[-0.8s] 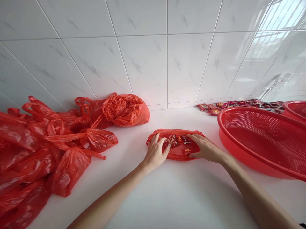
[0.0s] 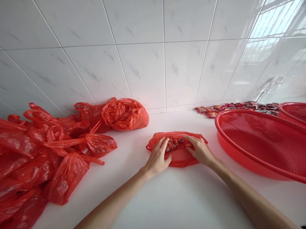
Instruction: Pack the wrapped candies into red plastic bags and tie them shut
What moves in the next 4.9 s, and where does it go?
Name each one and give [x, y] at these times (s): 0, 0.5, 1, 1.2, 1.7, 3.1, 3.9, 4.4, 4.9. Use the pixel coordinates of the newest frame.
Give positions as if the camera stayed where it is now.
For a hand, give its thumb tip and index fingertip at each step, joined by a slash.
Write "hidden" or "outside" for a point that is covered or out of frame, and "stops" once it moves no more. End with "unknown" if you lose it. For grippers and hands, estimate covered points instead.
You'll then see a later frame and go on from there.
dark red flower-patterned candy: [170, 145] [175, 145] [177, 151] stops
red candy with gold lettering: [188, 145] [186, 143] [184, 143] [183, 143] [181, 144] [182, 143] [181, 141] [183, 138] [183, 138]
left hand: [169, 155]/[169, 138] [172, 140]/[172, 140] [178, 148]/[179, 140] [178, 144]/[180, 143] [181, 142]/[178, 150] [181, 143]/[183, 144] [179, 138]/[181, 144] [182, 142]/[180, 151] [181, 141]/[178, 150]
right hand: [189, 146]/[181, 139] [186, 148]/[181, 141] [185, 147]/[178, 137] [186, 145]/[181, 142] [184, 141]/[181, 140] [185, 142]/[187, 146] [185, 142]/[188, 152] [188, 138]/[190, 148] [187, 139]/[188, 147]

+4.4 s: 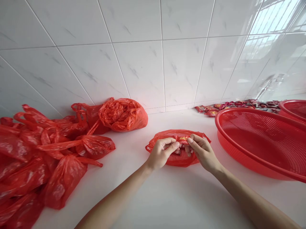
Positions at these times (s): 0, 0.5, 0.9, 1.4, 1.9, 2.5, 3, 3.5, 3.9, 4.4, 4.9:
red candy with gold lettering: [182, 139] [182, 138] [182, 138] [182, 139] [182, 142] [180, 142] [179, 146] [178, 145] [178, 145] [178, 144] [180, 143]
left hand: [182, 142]/[180, 151] [180, 142]/[178, 151] [180, 143]/[180, 140] [179, 144]/[178, 136] [179, 145]/[182, 141] [177, 141]/[178, 145] [177, 143]/[179, 148] [175, 143]/[178, 148] [176, 143]/[178, 147] [176, 142]/[178, 146] [178, 143]/[179, 145]
right hand: [188, 138]/[190, 149] [187, 139]/[188, 148] [185, 143]/[191, 148] [184, 144]/[189, 150] [184, 147]/[188, 153] [186, 145]/[185, 140] [184, 150]/[181, 149] [184, 149]/[180, 150] [183, 150]/[180, 152] [183, 148]/[180, 149] [184, 145]/[186, 145]

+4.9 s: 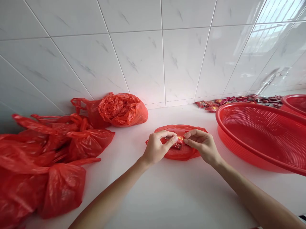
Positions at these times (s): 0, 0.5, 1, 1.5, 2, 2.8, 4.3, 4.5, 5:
red plastic bag with candies: [179, 144] [179, 144] [177, 145] [172, 139] [174, 139] [176, 150] [174, 137] [178, 132] [172, 140]
dark red flower-patterned candy: [176, 146] [176, 146] [176, 146] [164, 142] hidden hidden hidden hidden hidden
left hand: [178, 138]/[179, 140] [162, 132]/[165, 131] [153, 146]/[159, 137] [144, 132]/[148, 116] [132, 111]/[131, 108] [130, 114]/[127, 110] [156, 124]/[152, 116] [144, 112]/[142, 114] [141, 111]/[141, 114]
right hand: [184, 139]/[186, 139] [186, 138]/[183, 138] [188, 138]/[195, 118] [195, 126]/[195, 130] [212, 109]/[212, 117] [228, 91]/[209, 99] [188, 115]/[189, 114] [205, 99]/[204, 105] [202, 100]/[199, 108]

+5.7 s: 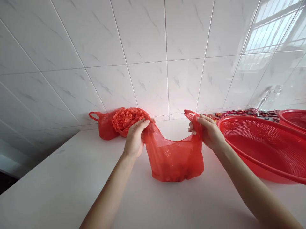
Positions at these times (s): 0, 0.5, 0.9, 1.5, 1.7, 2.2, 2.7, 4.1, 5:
red plastic bag with candies: [176, 159] [179, 161] [180, 159] [178, 151] [179, 144] [180, 143] [175, 140] [180, 148] [180, 153]
left hand: [151, 120]/[154, 122] [189, 118]/[187, 125] [191, 122]/[189, 117] [174, 116]/[169, 112] [152, 114]/[149, 111] [158, 123]/[153, 119] [147, 112]/[146, 116] [164, 118]/[164, 114] [176, 127]/[179, 122]
right hand: [194, 117]/[198, 125] [188, 123]/[189, 124] [192, 119]/[192, 125] [192, 118]/[186, 122] [200, 111]/[193, 119] [200, 111]/[194, 119] [200, 111]/[197, 117] [183, 126]/[187, 133] [184, 128]/[193, 135]

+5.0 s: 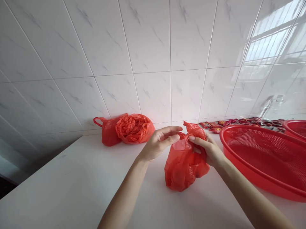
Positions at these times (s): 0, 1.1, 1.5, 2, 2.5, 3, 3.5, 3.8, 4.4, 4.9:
left hand: [181, 136]/[183, 130] [174, 132]/[172, 132] [178, 132]/[178, 131] [183, 137]/[184, 132] [182, 135]/[183, 132] [176, 135]/[179, 134] [183, 142]/[181, 150] [181, 137]/[182, 143] [175, 142]/[168, 149] [182, 139]/[182, 142]
right hand: [188, 136]/[197, 144] [184, 143]/[192, 149] [187, 140]/[196, 148] [184, 143]/[190, 141] [183, 140]/[192, 143] [187, 133]/[198, 141] [189, 132]/[199, 141] [184, 139]/[197, 146] [188, 137]/[205, 144] [186, 138]/[201, 145]

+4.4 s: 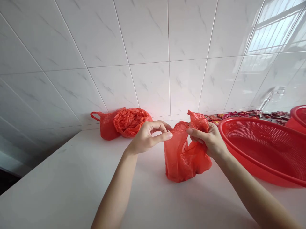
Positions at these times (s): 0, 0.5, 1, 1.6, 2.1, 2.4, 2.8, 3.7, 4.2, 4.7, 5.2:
left hand: [173, 135]/[166, 141] [180, 131]/[180, 134] [180, 128]/[180, 132] [177, 125]/[176, 132] [174, 138]/[170, 145] [179, 140]/[177, 142] [174, 131]/[164, 141] [171, 128]/[168, 134] [173, 128]/[169, 136] [169, 138]/[168, 138] [167, 138]/[163, 137]
right hand: [186, 129]/[203, 136] [185, 130]/[199, 137] [185, 130]/[199, 137] [188, 126]/[206, 138] [191, 122]/[210, 133] [190, 122]/[208, 133] [186, 132]/[200, 135] [183, 128]/[194, 139] [178, 133]/[191, 140] [183, 129]/[198, 135] [185, 128]/[203, 133]

